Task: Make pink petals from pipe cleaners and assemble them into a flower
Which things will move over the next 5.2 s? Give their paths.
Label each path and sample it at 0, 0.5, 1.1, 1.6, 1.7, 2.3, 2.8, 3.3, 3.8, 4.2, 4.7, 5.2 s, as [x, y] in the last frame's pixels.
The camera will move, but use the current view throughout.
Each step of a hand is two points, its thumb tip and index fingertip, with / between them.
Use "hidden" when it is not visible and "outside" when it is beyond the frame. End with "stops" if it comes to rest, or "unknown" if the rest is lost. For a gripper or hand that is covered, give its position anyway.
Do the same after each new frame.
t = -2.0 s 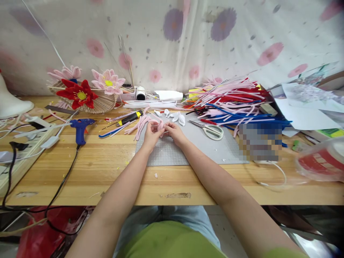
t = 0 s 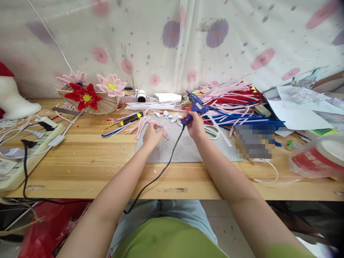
blue hot glue gun: [195, 108] [186, 117] [182, 124] [180, 125] [178, 127] [174, 128] [174, 128] [173, 128] [174, 128] [185, 119] [159, 109] [98, 121]
pink pipe cleaner petal: [165, 132] [163, 130] [160, 138] [155, 132] [154, 132] [153, 131] [153, 132] [153, 132] [154, 131] [155, 132] [154, 133] [153, 134]
left hand: [165, 129]/[160, 126] [163, 135]/[164, 127] [161, 140]/[161, 137] [156, 134]/[156, 133] [156, 133]/[155, 132] [156, 132]/[155, 129] [156, 133]/[155, 129] [156, 133]/[156, 129] [156, 133]/[155, 129] [158, 136]/[156, 126] [164, 124]/[158, 120] [104, 129]/[95, 129]
right hand: [188, 112]/[187, 115] [185, 127]/[180, 122] [181, 129]/[183, 132] [178, 131]/[182, 134] [176, 131]/[179, 134] [172, 133]/[173, 133] [171, 133]/[171, 130] [170, 134]/[170, 132] [171, 134]/[172, 131] [182, 120]/[180, 127] [153, 112]/[151, 116] [167, 128]/[166, 124]

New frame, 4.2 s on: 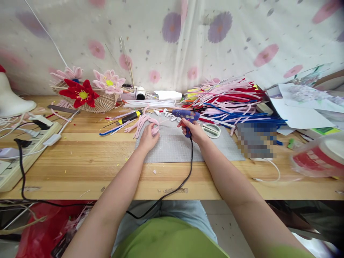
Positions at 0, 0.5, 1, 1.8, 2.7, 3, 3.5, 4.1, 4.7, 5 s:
blue hot glue gun: [186, 117] [158, 107] [95, 119] [88, 123] stops
left hand: [158, 134]/[156, 125] [164, 123]/[158, 118] [101, 128]/[92, 128] [94, 133]/[82, 136] unknown
right hand: [182, 118]/[180, 125] [153, 110]/[150, 114] [167, 126]/[166, 122] [167, 130]/[166, 129] [165, 130]/[165, 131] [160, 130]/[161, 130] [162, 131]/[162, 132] [162, 131]/[162, 132] [159, 129]/[162, 129] [159, 129]/[162, 130]

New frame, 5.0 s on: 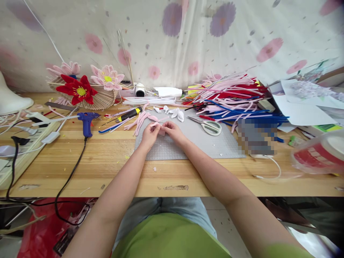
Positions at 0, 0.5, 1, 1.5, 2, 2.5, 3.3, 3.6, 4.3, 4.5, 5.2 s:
right hand: [159, 126]/[162, 128] [159, 126]/[163, 129] [159, 126]/[164, 129] [160, 127]/[163, 127] [158, 130]/[161, 128] [160, 128]/[162, 126] [161, 127]/[162, 126] [162, 127]/[163, 126] [163, 124]/[165, 126] [164, 122]/[164, 126] [164, 124]/[172, 121]

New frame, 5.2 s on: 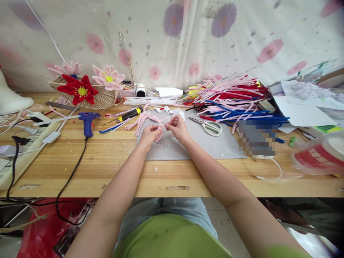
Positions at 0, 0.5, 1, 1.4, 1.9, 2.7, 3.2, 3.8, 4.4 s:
pink pipe cleaner petal: [160, 132] [158, 131] [156, 131] [156, 131] [157, 131] [161, 124] [160, 124] [157, 123] [153, 125]
left hand: [164, 130]/[160, 129] [161, 128]/[158, 126] [158, 127]/[155, 125] [158, 126]/[154, 124] [159, 127]/[155, 124] [160, 130]/[162, 130] [163, 126]/[160, 124] [163, 125]/[159, 125] [159, 123]/[155, 124]
right hand: [165, 124]/[173, 121] [171, 118]/[173, 118] [169, 123]/[169, 123] [168, 123]/[168, 125] [168, 120]/[171, 127] [164, 123]/[163, 125] [163, 125]/[165, 124] [159, 129]/[163, 124] [161, 129]/[162, 129]

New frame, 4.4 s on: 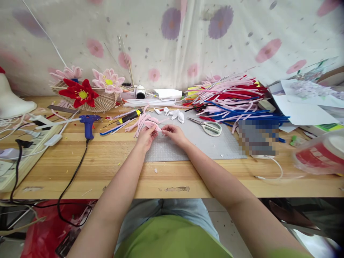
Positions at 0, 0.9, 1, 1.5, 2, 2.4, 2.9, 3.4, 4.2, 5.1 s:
pink pipe cleaner petal: [153, 126] [156, 126] [157, 126] [155, 127] [159, 135] [161, 135] [154, 125] [157, 127] [156, 130] [156, 130]
left hand: [158, 124]/[155, 126] [164, 129]/[161, 130] [164, 130]/[161, 130] [163, 129]/[159, 130] [163, 132]/[161, 131] [164, 133]/[162, 133] [157, 125]/[156, 126] [159, 126]/[155, 128] [157, 130]/[152, 132] [154, 124]/[152, 127]
right hand: [161, 130]/[162, 130] [157, 136]/[159, 139] [158, 137]/[159, 139] [159, 136]/[160, 137] [170, 122]/[169, 126] [163, 128]/[163, 128] [162, 130]/[161, 127] [162, 131]/[164, 134] stops

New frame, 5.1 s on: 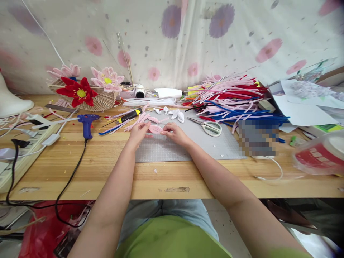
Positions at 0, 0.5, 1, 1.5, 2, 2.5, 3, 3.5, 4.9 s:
pink pipe cleaner petal: [156, 130] [157, 131] [155, 128] [156, 128] [156, 126] [150, 125] [159, 108] stops
left hand: [154, 123]/[151, 127] [155, 127]/[150, 131] [151, 123]/[147, 127] [149, 122]/[148, 128] [154, 129]/[155, 119] [155, 125]/[152, 126] [156, 108]/[155, 110] [137, 116]/[137, 118] [127, 121]/[127, 123]
right hand: [160, 132]/[164, 134] [163, 130]/[166, 133] [163, 129]/[163, 134] [164, 129]/[164, 134] [163, 129]/[162, 133] [165, 124]/[165, 128] [181, 116]/[179, 118] [177, 117]/[177, 122] [159, 111]/[162, 112]

